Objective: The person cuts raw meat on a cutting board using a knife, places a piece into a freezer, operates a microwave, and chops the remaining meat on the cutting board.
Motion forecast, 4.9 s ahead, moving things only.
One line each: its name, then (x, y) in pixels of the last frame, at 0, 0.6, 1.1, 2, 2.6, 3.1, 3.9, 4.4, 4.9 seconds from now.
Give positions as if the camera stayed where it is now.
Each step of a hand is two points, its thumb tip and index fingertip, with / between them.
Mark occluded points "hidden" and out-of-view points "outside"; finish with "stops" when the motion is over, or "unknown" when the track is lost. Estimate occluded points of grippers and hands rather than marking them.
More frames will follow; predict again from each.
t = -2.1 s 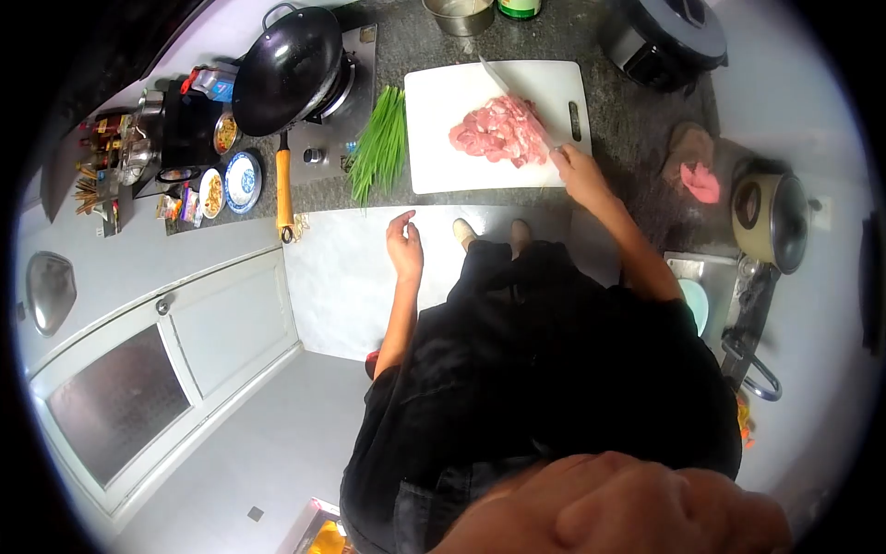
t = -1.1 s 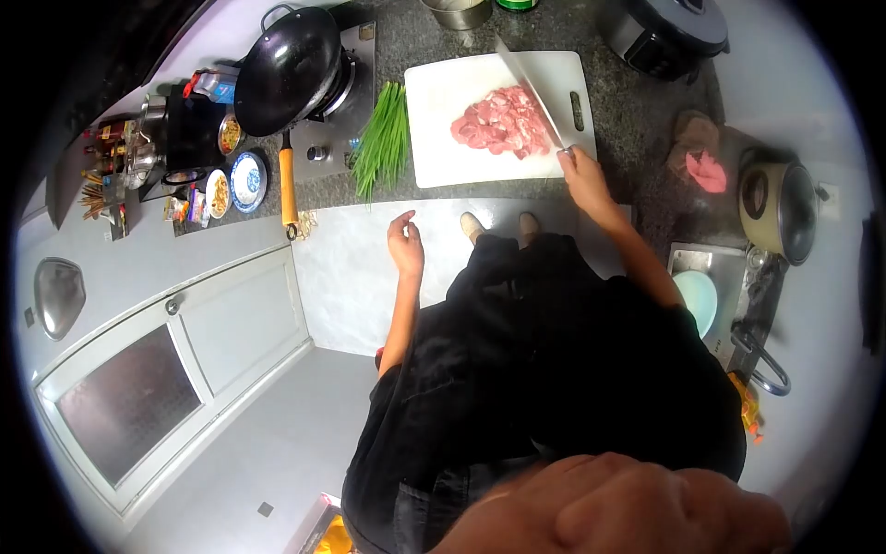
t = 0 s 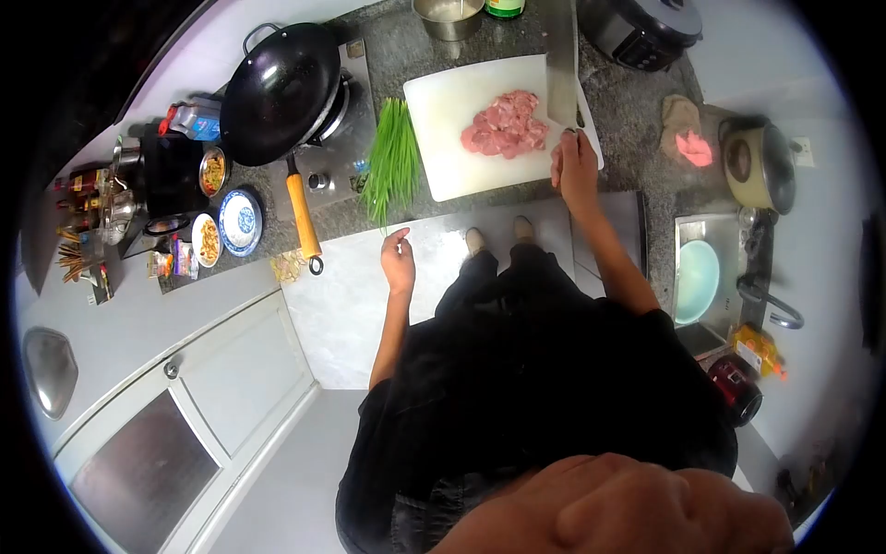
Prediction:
steel kitchen cleaver: (563, 72) (540, 114) (531, 116) (584, 97) (542, 104) (514, 113) (524, 102) (506, 112) (512, 116)
left hand: (402, 240)/(405, 232) (402, 237)/(405, 228) (416, 231)/(418, 223) (552, 194)/(562, 166) (506, 168)/(512, 149) (445, 233)/(447, 219) (429, 236)/(431, 222) (427, 237)/(428, 224) (435, 238)/(437, 225)
right hand: (561, 136)/(555, 151) (555, 161)/(555, 171) (552, 155)/(556, 164) (604, 149)/(604, 164) (568, 145)/(570, 159) (547, 150)/(551, 154) (555, 151)/(553, 157) (545, 149)/(547, 158) (545, 150)/(550, 159)

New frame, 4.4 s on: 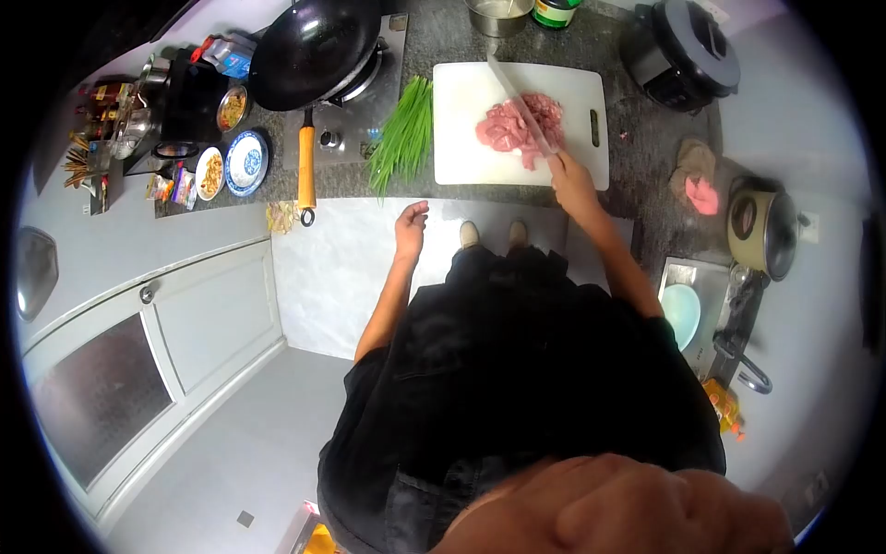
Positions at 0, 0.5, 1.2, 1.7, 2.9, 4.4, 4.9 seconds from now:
steel kitchen cleaver: (525, 114) (530, 119) (551, 82) (513, 110) (518, 112) (502, 65) (503, 77)
left hand: (421, 216)/(425, 204) (428, 219)/(434, 207) (502, 149)/(516, 133) (492, 169)/(506, 162) (469, 111)/(473, 107) (428, 154)/(434, 144) (411, 199)/(412, 188)
right hand: (553, 156)/(554, 166) (554, 159)/(557, 169) (563, 153)/(565, 141) (536, 151)/(541, 153) (528, 155)/(532, 165) (520, 131)/(519, 144) (538, 128)/(541, 131)

